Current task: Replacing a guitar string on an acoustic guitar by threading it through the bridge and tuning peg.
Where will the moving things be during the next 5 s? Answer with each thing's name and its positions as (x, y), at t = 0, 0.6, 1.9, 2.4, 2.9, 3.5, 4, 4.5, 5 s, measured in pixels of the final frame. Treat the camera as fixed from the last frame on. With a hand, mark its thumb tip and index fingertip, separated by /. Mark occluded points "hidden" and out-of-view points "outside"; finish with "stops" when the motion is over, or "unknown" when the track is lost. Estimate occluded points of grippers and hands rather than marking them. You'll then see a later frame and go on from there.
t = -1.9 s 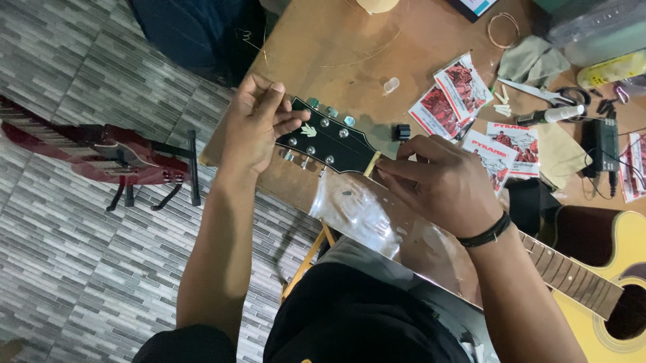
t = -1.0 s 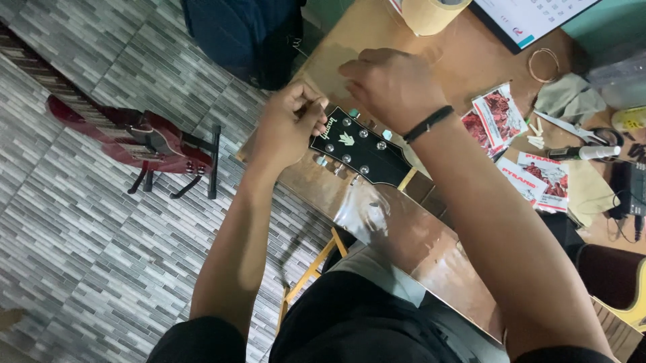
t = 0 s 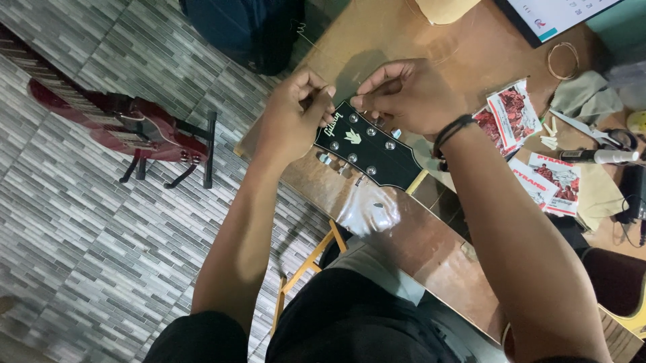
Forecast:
left hand: (331, 89)/(330, 100) (332, 89)/(330, 98) (334, 87)/(332, 97) (334, 86)/(332, 97) (334, 89)/(332, 99) (335, 88)/(332, 99) (337, 87)/(336, 96) (343, 94)/(337, 105) (342, 98)/(339, 101)
right hand: (351, 103)/(359, 100) (348, 104)/(359, 101) (352, 105)/(364, 103) (352, 108)/(361, 107) (360, 112)/(366, 113) (355, 105)/(362, 106) (349, 118)/(357, 118) (351, 114)/(359, 126) (350, 114)/(360, 117)

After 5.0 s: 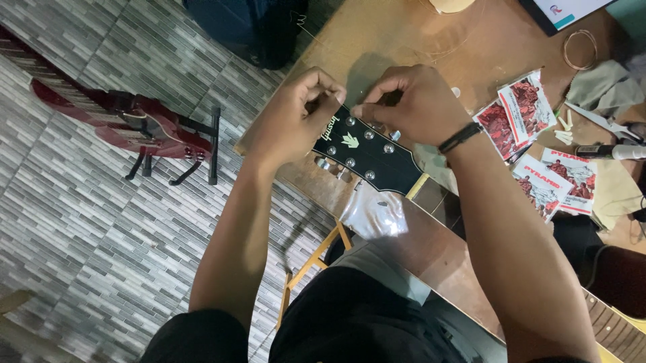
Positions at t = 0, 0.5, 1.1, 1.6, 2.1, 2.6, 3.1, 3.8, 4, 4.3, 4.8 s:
left hand: (344, 95)/(341, 99) (339, 126)/(337, 122) (348, 130)/(340, 125) (348, 128)/(345, 125) (347, 127)/(343, 123) (347, 127)/(343, 127) (348, 127)/(339, 128) (346, 128)/(341, 125) (346, 127)/(342, 126) (345, 129)/(339, 125) (346, 129)/(342, 121)
right hand: (353, 111)/(363, 115) (348, 108)/(357, 114) (346, 112)/(356, 116) (345, 111)/(353, 118) (343, 108)/(355, 118) (344, 112)/(353, 115) (344, 115)/(351, 119) (360, 108)/(352, 86) (361, 112)/(358, 111) stops

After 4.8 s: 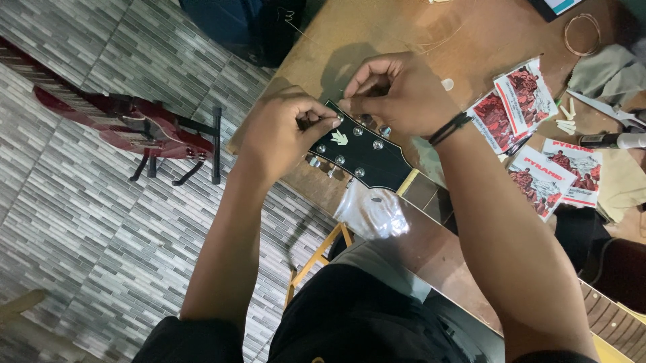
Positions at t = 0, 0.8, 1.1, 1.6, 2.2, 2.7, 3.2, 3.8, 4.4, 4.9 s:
left hand: (336, 125)/(333, 117) (337, 125)/(332, 119) (337, 123)/(331, 117) (336, 129)/(330, 122) (332, 128)/(330, 120) (329, 132)/(326, 113) (330, 120)/(327, 114) (333, 113)/(332, 100) (335, 130)/(322, 116) (334, 109)/(309, 88)
right hand: (340, 106)/(347, 101) (344, 114)/(349, 109) (342, 115)/(347, 111) (342, 114)/(346, 114) (341, 105)/(353, 113) (338, 106)/(350, 114) stops

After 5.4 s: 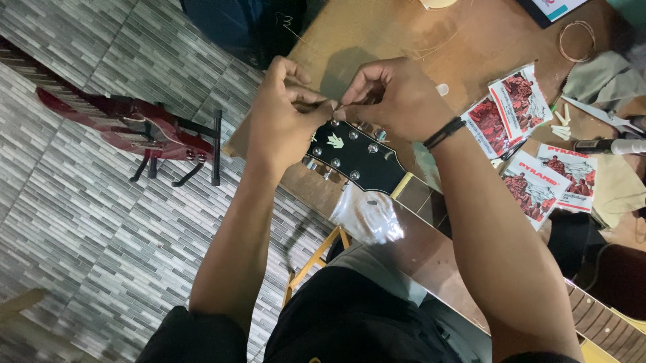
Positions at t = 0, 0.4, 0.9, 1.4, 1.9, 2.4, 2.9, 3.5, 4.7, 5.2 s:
left hand: (338, 106)/(311, 84) (333, 128)/(314, 102) (341, 126)/(315, 101) (347, 123)/(321, 103) (335, 128)/(313, 109) (332, 128)/(314, 116) (331, 127)/(326, 119) (334, 129)/(331, 110) (334, 127)/(326, 120) (338, 125)/(330, 122)
right hand: (338, 114)/(346, 108) (337, 110)/(348, 102) (333, 98)/(348, 96) (333, 95)/(349, 94) (333, 97)/(350, 98) (331, 101)/(349, 93) (336, 102)/(337, 99) (337, 111)/(334, 108) (350, 111)/(340, 103) (352, 110)/(343, 101)

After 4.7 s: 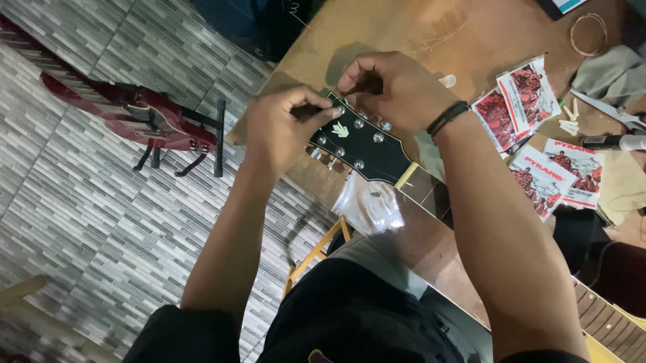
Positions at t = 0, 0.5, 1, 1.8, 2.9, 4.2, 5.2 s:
thin metal guitar string: (338, 111) (343, 107) (348, 102) (353, 106) (353, 102) (355, 96) (356, 95)
chrome tuning peg key: (350, 100) (352, 96) (359, 92) (364, 94) (364, 91) (364, 85) (364, 85)
left hand: (337, 114)/(330, 107) (342, 112)/(333, 109) (349, 109)/(340, 108) (351, 109)/(343, 107) (351, 106)/(342, 106) (355, 102)/(346, 99) (355, 101)/(343, 102)
right hand: (354, 100)/(344, 91) (356, 98)/(348, 89) (368, 98)/(355, 87) (367, 96)/(359, 90) (367, 96)/(359, 85) (370, 84)/(356, 83) (367, 86)/(352, 88)

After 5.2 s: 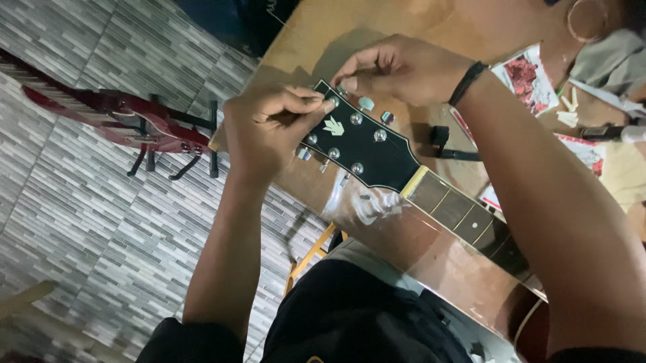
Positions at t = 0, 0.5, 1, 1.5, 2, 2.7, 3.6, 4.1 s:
right hand: (347, 90)/(332, 92) (341, 95)/(338, 95) (326, 74)/(364, 101) (337, 94)/(348, 97) (349, 93)/(352, 107) (337, 95)/(341, 98) (337, 95)/(343, 100) (330, 89)/(366, 109)

